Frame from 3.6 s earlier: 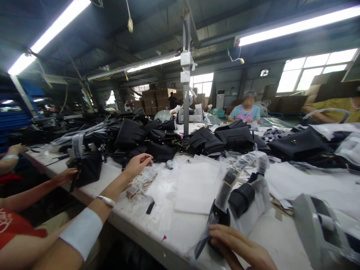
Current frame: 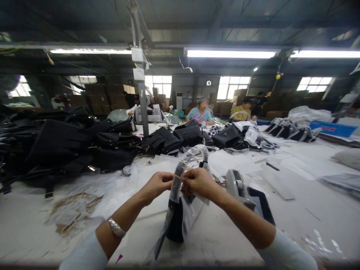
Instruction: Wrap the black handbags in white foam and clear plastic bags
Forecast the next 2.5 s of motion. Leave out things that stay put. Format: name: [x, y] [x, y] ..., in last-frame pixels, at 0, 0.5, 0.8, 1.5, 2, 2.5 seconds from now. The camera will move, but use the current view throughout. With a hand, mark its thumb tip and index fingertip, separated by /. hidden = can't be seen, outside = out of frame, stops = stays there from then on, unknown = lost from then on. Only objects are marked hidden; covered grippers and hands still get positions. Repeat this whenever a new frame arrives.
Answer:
hang tag with string and clear packet: [198, 194] [194, 200] [199, 209] [180, 201] [172, 201] [164, 210]
left hand: [182, 183]/[184, 182] [181, 182]/[182, 176] [162, 181]/[165, 175] [168, 201]/[164, 181] [170, 204]/[176, 184] [157, 209]/[147, 193]
right hand: [181, 179]/[181, 186] [182, 183]/[177, 187] [188, 199]/[180, 189] [178, 201]/[176, 202] [173, 203]/[169, 184] [184, 193]/[183, 186]

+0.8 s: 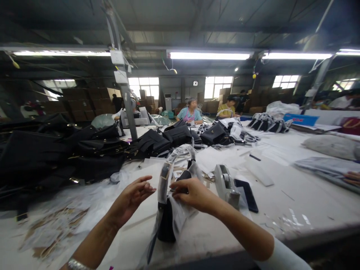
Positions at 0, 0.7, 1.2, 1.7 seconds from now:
hang tag with string and clear packet: [186, 205] [165, 200] [157, 201] [150, 212]
left hand: [149, 184]/[152, 177] [154, 202]/[150, 183] [155, 205]/[159, 184] [143, 212]/[134, 198]
right hand: [175, 197]/[167, 189] [163, 201]/[161, 202] [159, 203]/[153, 185] [169, 192]/[169, 186]

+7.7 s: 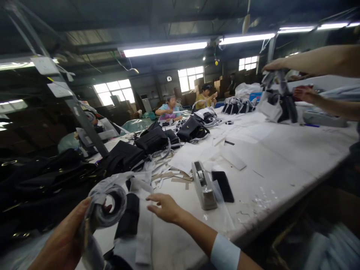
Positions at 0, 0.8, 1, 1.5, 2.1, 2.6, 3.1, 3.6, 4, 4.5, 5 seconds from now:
black handbag wrapped in white foam: [143, 222] [133, 212] [131, 216] [129, 234] [127, 244] [124, 250] [118, 262] [131, 255] [128, 264] [133, 266] [137, 263]
coiled strap in clear plastic: [122, 203] [116, 204] [115, 203] [116, 203] [116, 206] [115, 207] [111, 208] [131, 206] [129, 210] [133, 209] [137, 208]
brown cardboard strip: [179, 180] [160, 173] [161, 169] [126, 208] [111, 216] [103, 224] [84, 231] [105, 227] [103, 236] [91, 215] [99, 219]
right hand: [150, 205]/[147, 196] [163, 174]/[165, 170] [164, 169]/[165, 166] [144, 205]/[148, 213] [121, 207]/[125, 215] [112, 206]/[112, 207] [106, 202]/[105, 203] [120, 211]/[124, 202] [120, 211]/[123, 204] [118, 217]/[124, 207] [121, 221]/[125, 211]

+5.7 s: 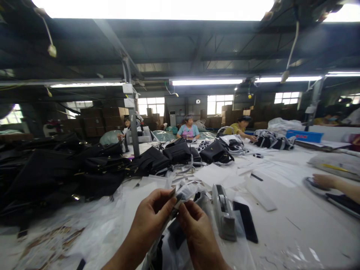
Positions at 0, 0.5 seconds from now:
black handbag wrapped in white foam: [177, 236] [185, 236]
brown cardboard strip: [174, 194] [177, 202]
left hand: [177, 200]/[176, 197] [180, 204]/[181, 205]

